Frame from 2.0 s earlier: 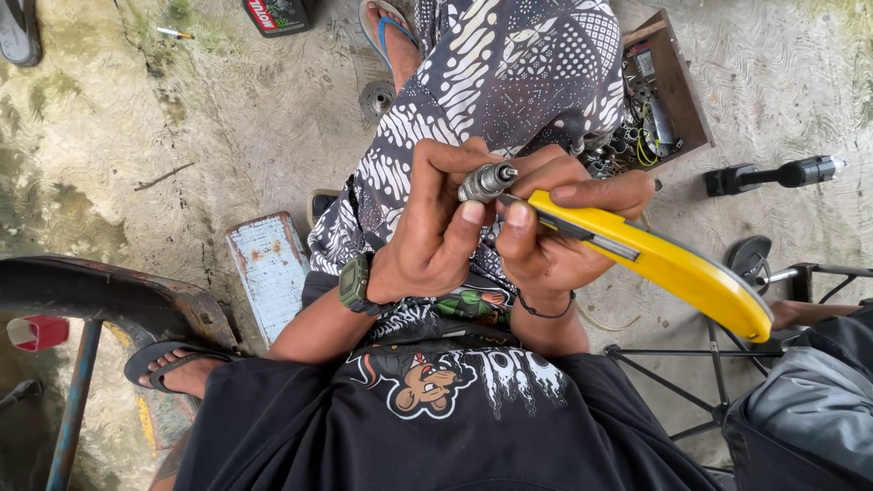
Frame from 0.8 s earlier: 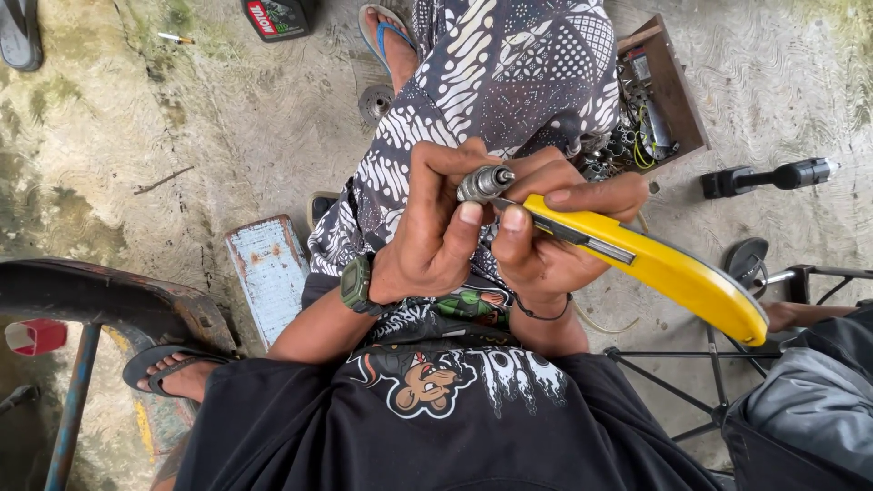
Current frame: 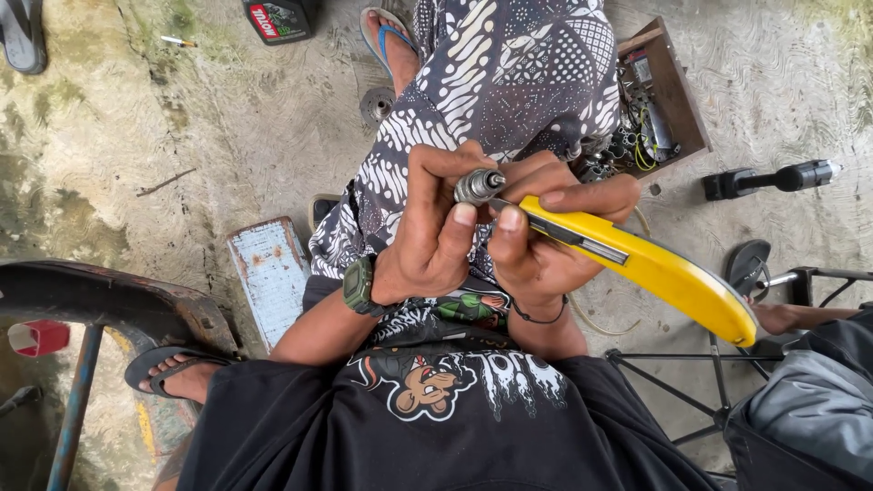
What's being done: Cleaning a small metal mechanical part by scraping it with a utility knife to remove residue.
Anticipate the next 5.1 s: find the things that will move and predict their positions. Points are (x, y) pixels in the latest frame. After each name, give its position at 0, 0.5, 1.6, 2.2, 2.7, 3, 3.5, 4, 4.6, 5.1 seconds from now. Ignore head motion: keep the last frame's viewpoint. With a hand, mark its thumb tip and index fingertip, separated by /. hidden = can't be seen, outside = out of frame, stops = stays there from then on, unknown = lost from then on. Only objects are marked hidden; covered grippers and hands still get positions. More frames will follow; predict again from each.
left hand: (466, 208)/(477, 175) (469, 207)/(480, 173) (468, 203)/(479, 170) (468, 204)/(476, 171) (465, 200)/(472, 170) (472, 206)/(473, 170) (475, 208)/(466, 176) (474, 207)/(463, 174) stops

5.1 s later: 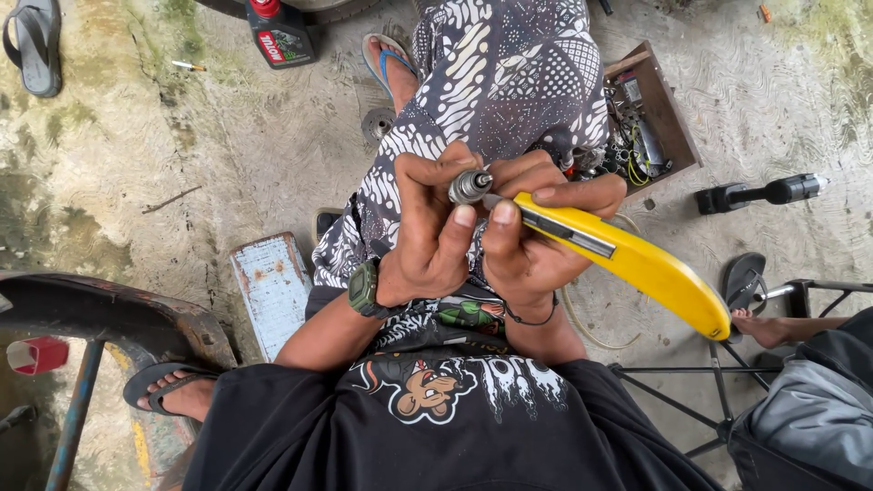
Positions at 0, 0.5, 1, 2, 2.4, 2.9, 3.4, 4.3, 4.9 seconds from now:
metal spark plug: (468, 187) (466, 188) (466, 187) (462, 185) (544, 123) (599, 78) (548, 106) (496, 175) (501, 180)
yellow utility knife: (622, 252) (619, 259) (621, 252) (613, 261) (670, 203) (686, 187) (706, 204) (674, 243) (672, 257)
left hand: (466, 209)/(455, 182) (457, 210)/(463, 177) (456, 210)/(464, 178) (454, 209)/(463, 176) (527, 123)/(536, 103) (574, 88)/(593, 44) (533, 118)/(563, 103) (501, 194)/(508, 163) (507, 199)/(508, 168)
right hand: (503, 197)/(544, 196) (499, 206)/(541, 200) (498, 199)/(541, 194) (497, 206)/(534, 202) (595, 144)/(617, 150) (620, 132)/(640, 127) (614, 146)/(634, 143) (541, 190)/(589, 185) (536, 191)/(587, 188)

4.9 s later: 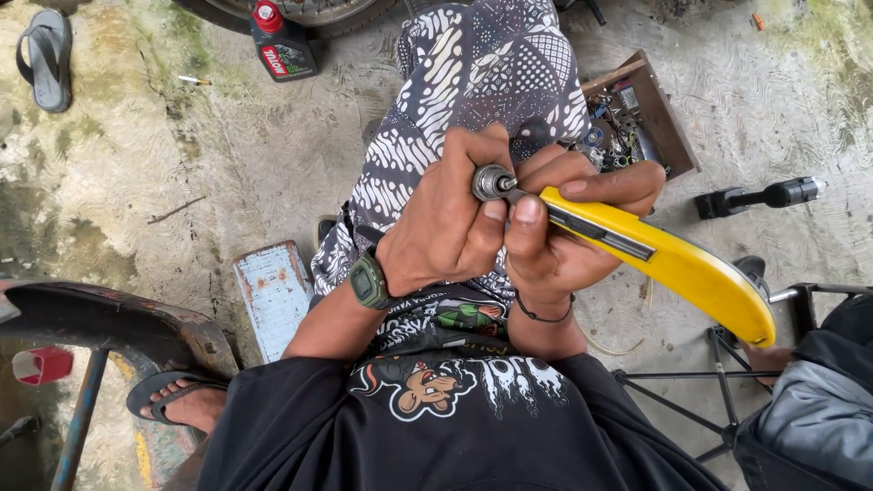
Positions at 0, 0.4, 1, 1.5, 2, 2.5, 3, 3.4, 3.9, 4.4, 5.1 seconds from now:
metal spark plug: (492, 183) (491, 178) (491, 182) (479, 133) (481, 140) (487, 145) (468, 130) (455, 131) (455, 129) (455, 135) (452, 136)
yellow utility knife: (657, 252) (651, 251) (649, 253) (634, 200) (636, 186) (586, 158) (590, 163) (545, 157) (534, 161) (517, 149) (507, 157)
left hand: (499, 200)/(500, 171) (497, 194)/(500, 165) (497, 197)/(500, 172) (478, 153)/(501, 129) (480, 161)/(504, 119) (493, 175)/(502, 119) (475, 155)/(484, 102) (465, 148)/(476, 119) (468, 143)/(461, 113) (471, 147)/(465, 120) (457, 152)/(458, 126)
right hand: (525, 191)/(574, 188) (523, 188)/(571, 184) (531, 195)/(572, 190) (562, 159)/(577, 147) (588, 146)/(582, 125) (505, 190)/(600, 78) (551, 159)/(595, 112) (540, 202)/(559, 153) (538, 163)/(535, 129) (499, 157)/(501, 128) (489, 163)/(490, 135)

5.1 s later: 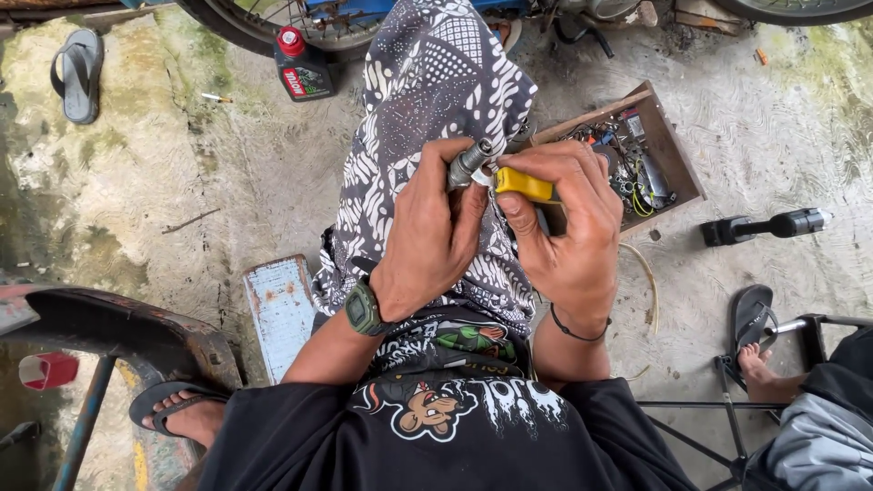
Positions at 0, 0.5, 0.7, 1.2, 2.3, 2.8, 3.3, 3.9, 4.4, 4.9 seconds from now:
metal spark plug: (468, 162) (466, 164) (464, 163) (470, 166) (462, 164) (461, 167) (465, 166) (471, 174) (472, 175) (476, 179)
yellow utility knife: (521, 184) (516, 186) (513, 186) (522, 189) (531, 220) (556, 264) (636, 251) (645, 231) (643, 226) (640, 210)
left hand: (473, 177)/(474, 153) (469, 177)/(471, 153) (466, 176)/(468, 153) (471, 184)/(482, 149) (461, 181)/(464, 151) (475, 185)/(466, 170) (460, 184)/(499, 158) (472, 195)/(491, 188) (470, 196)/(497, 192) (469, 195)/(505, 198)
right hand: (504, 190)/(506, 163) (498, 192)/(503, 166) (497, 193)/(501, 167) (509, 193)/(506, 167) (532, 201)/(559, 164) (570, 207)/(544, 194) (592, 230)/(565, 181) (558, 197)/(563, 182) (553, 193)/(558, 181) (559, 191)/(547, 179)

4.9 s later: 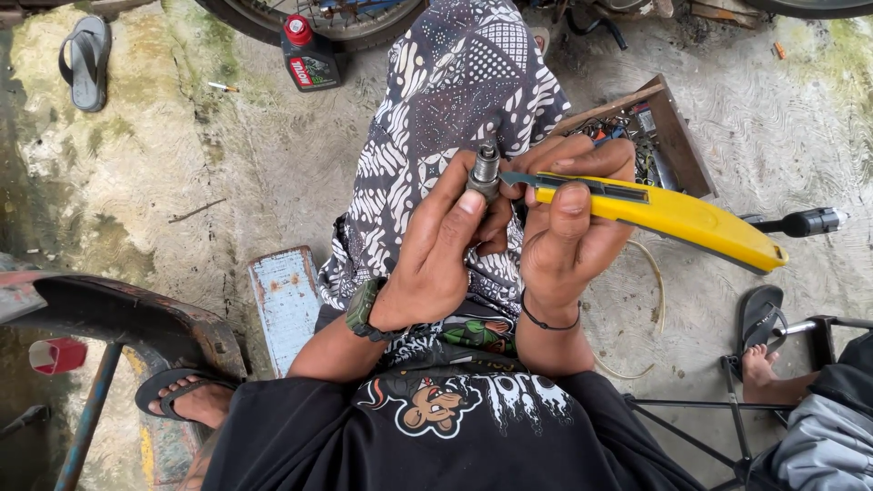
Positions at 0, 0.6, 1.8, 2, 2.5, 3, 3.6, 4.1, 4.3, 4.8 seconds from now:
metal spark plug: (484, 173) (485, 174) (489, 181) (490, 183) (491, 185) (493, 187) stops
yellow utility knife: (655, 209) (653, 223) (658, 242) (658, 242) (660, 245) (663, 248) (665, 254) (664, 261) stops
left hand: (476, 189)/(513, 193) (478, 192)/(509, 200) (498, 202)/(512, 183) (502, 206)/(501, 185) (503, 209)/(497, 189) (508, 212)/(497, 198) (518, 213)/(496, 196) (522, 215)/(494, 198) (524, 214)/(493, 198) (522, 214)/(484, 205)
right hand: (570, 188)/(558, 175) (569, 193)/(565, 181) (568, 206)/(572, 192) (569, 206)/(573, 192) (570, 209)/(574, 194) (572, 212)/(574, 197) (576, 217)/(579, 200) (577, 224)/(579, 206) stops

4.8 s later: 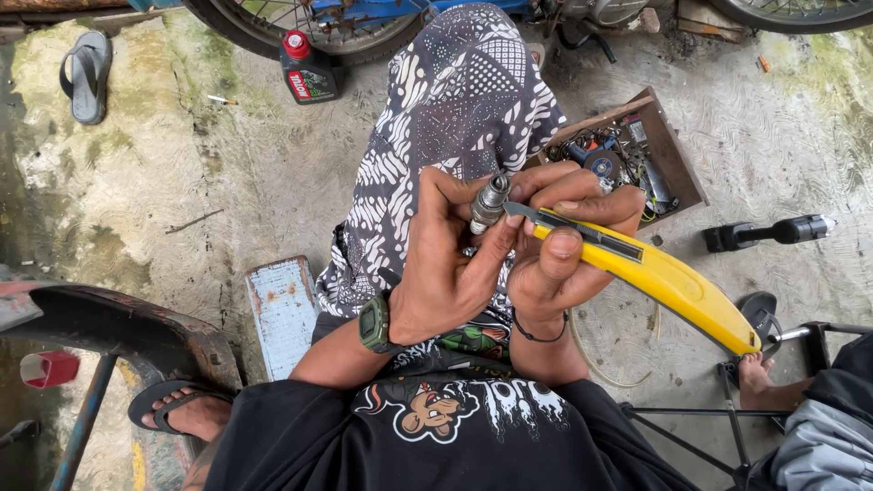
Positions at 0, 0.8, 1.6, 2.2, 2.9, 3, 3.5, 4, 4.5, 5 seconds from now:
metal spark plug: (488, 200) (493, 197) (486, 190) (465, 187) (471, 174) (478, 176) (486, 184) (480, 186) stops
yellow utility knife: (645, 266) (641, 277) (645, 244) (633, 205) (650, 217) (651, 231) (615, 256) (581, 267) (552, 277) (559, 283)
left hand: (513, 221)/(477, 212) (509, 221)/(473, 189) (513, 206)/(479, 183) (509, 189)/(505, 181) (502, 188)/(501, 178) (483, 194)/(506, 178) (486, 197)/(503, 195) (480, 203)/(496, 190) (473, 201)/(498, 170) (474, 207)/(499, 175)
right hand: (564, 230)/(569, 213) (557, 239)/(570, 213) (575, 223)/(571, 208) (577, 192)/(560, 189) (596, 193)/(585, 181) (592, 198)/(587, 181) (547, 215)/(568, 195) (519, 223)/(549, 197) (502, 216)/(530, 207) (513, 221)/(543, 208)

